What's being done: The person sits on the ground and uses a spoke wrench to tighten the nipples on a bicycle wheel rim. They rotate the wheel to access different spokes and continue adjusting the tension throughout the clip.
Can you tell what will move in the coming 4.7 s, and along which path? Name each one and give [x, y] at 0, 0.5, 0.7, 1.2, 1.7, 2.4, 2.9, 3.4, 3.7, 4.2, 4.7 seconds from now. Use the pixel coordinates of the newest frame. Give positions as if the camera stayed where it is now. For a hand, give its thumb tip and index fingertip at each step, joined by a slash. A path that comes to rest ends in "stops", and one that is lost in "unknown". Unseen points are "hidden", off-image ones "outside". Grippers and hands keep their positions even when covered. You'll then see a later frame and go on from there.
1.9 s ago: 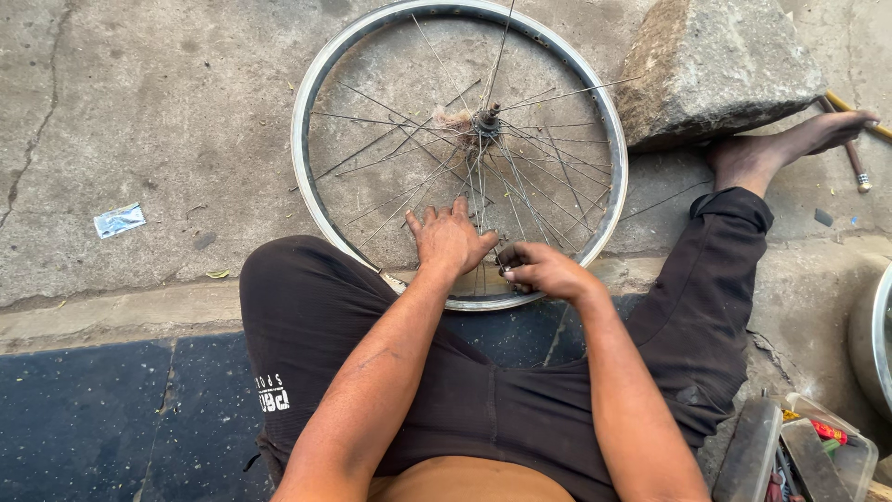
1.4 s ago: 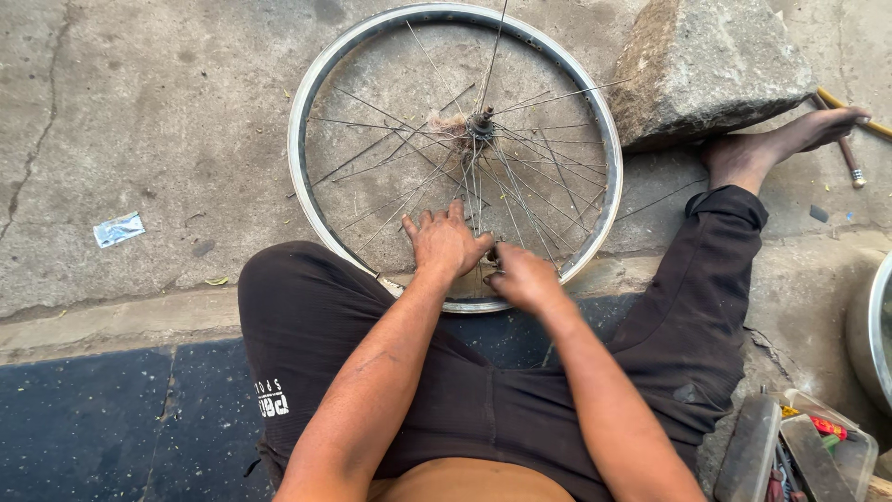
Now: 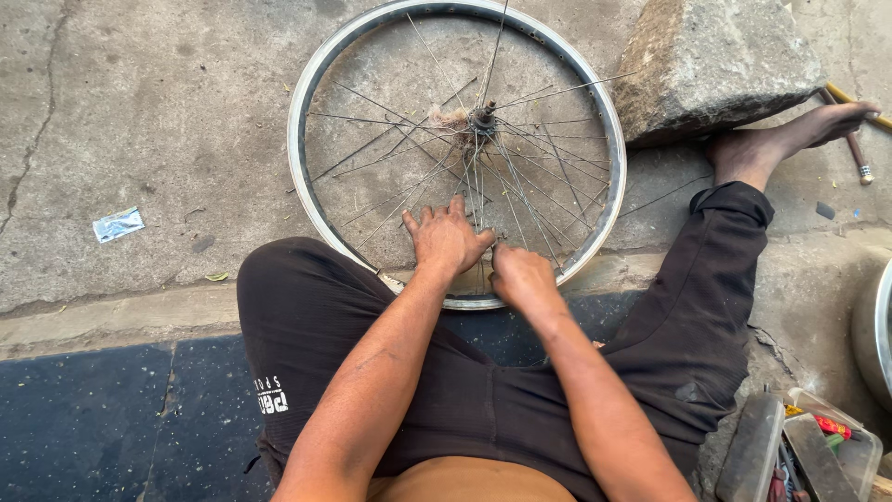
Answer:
small round metal spoke wrench: [493, 262] [498, 260] [495, 261] [503, 259] [500, 258] [500, 258] [491, 260] [503, 257] [502, 263] [507, 267] [505, 276]
right hand: [499, 276]/[504, 260] [498, 276]/[507, 262] [495, 275]/[506, 263] [495, 277]/[502, 264] [497, 281]/[506, 256] [495, 277]/[503, 255] [489, 280]/[493, 261] [490, 268]/[503, 260] [497, 269]/[502, 263] [506, 257]/[502, 255] [510, 275]/[492, 268]

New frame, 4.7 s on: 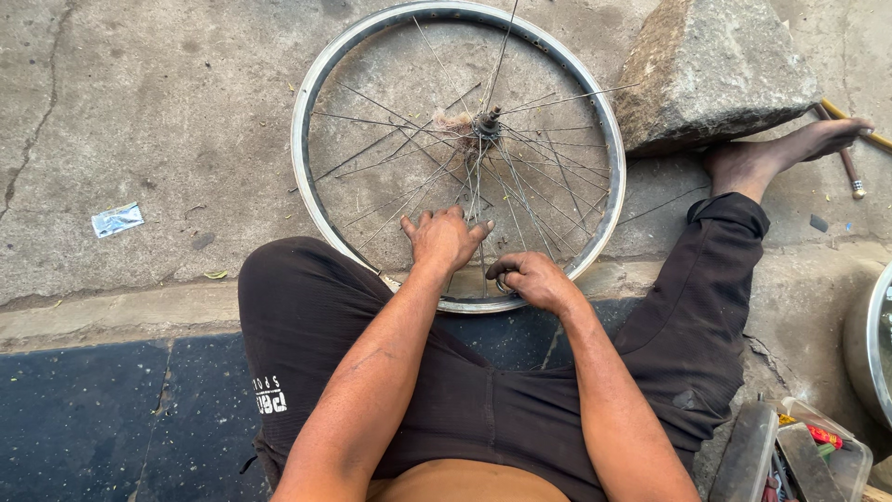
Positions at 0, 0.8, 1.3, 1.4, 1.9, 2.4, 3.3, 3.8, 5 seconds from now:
small round metal spoke wrench: [505, 282] [503, 280] [502, 280] [504, 278] [489, 273] [489, 277] [478, 281] [481, 282] [468, 278]
left hand: [490, 226]/[457, 210] [483, 215]/[457, 220] [484, 235]/[457, 216] [478, 234]/[457, 217] [459, 223]/[450, 215] [478, 237]/[452, 214] stops
right hand: [510, 281]/[492, 274] [505, 277]/[490, 265] [499, 277]/[487, 266] [498, 271]/[489, 265] [490, 266]/[485, 259] [487, 270]/[481, 267] [479, 269]/[473, 272] [480, 267]/[478, 272] [462, 281]/[481, 267]

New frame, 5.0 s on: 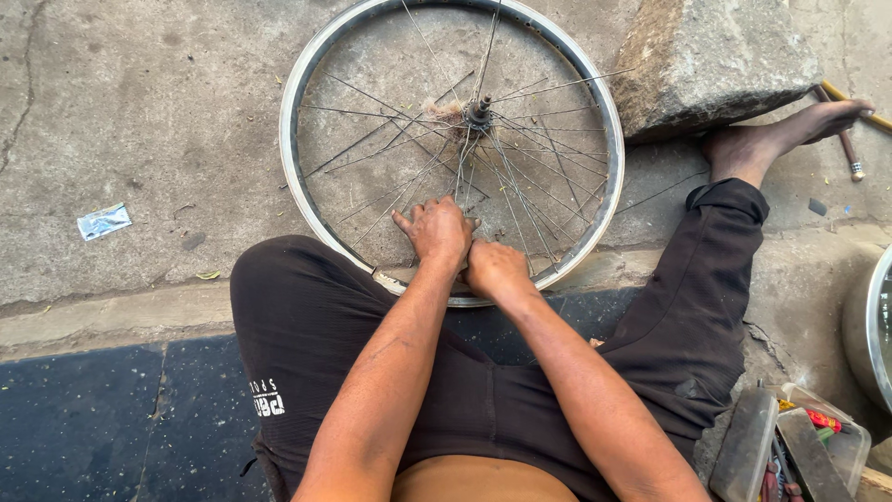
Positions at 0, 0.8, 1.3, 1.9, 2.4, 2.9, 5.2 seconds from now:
left hand: [474, 223]/[449, 207] [468, 227]/[442, 211] [473, 212]/[436, 184] [473, 264]/[457, 258] [466, 250]/[454, 240] [473, 250]/[463, 251] [448, 222]/[442, 229]
right hand: [461, 276]/[480, 260] [464, 263]/[466, 263] [456, 268]/[474, 261] [468, 251]/[473, 250] [472, 251]/[470, 247] [470, 239]/[471, 242] [442, 214]/[440, 204]

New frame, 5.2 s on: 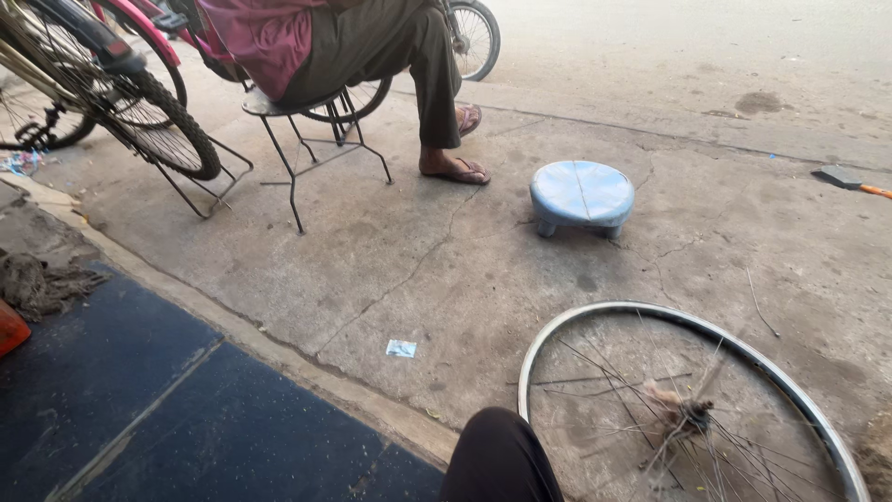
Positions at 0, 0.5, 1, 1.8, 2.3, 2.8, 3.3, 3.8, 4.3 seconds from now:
right hand: [633, 499]/[634, 488] outside outside outside outside outside outside outside outside

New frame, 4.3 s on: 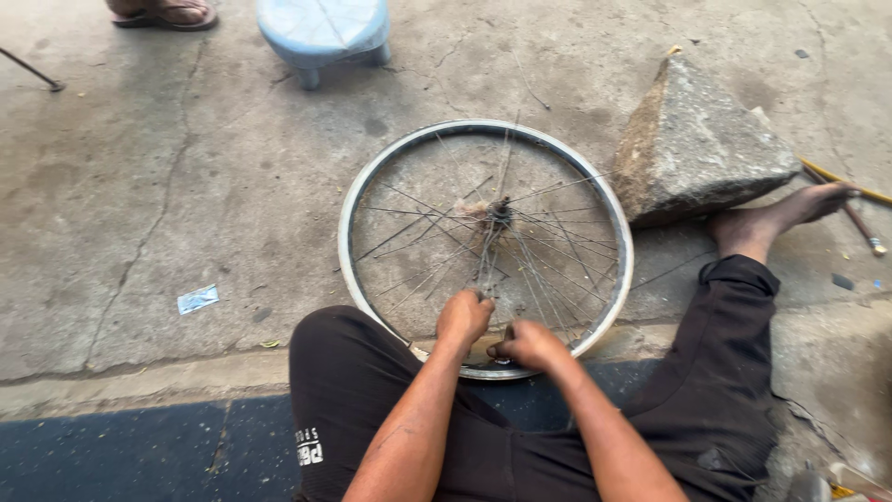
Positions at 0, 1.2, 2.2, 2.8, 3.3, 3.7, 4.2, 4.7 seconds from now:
right hand: [495, 353]/[507, 345] [514, 346]/[500, 338] [497, 330]/[507, 339] [497, 337]/[501, 322] [507, 334]/[502, 331] [494, 341]/[504, 325] [506, 336]/[500, 325] [492, 348]/[503, 322]

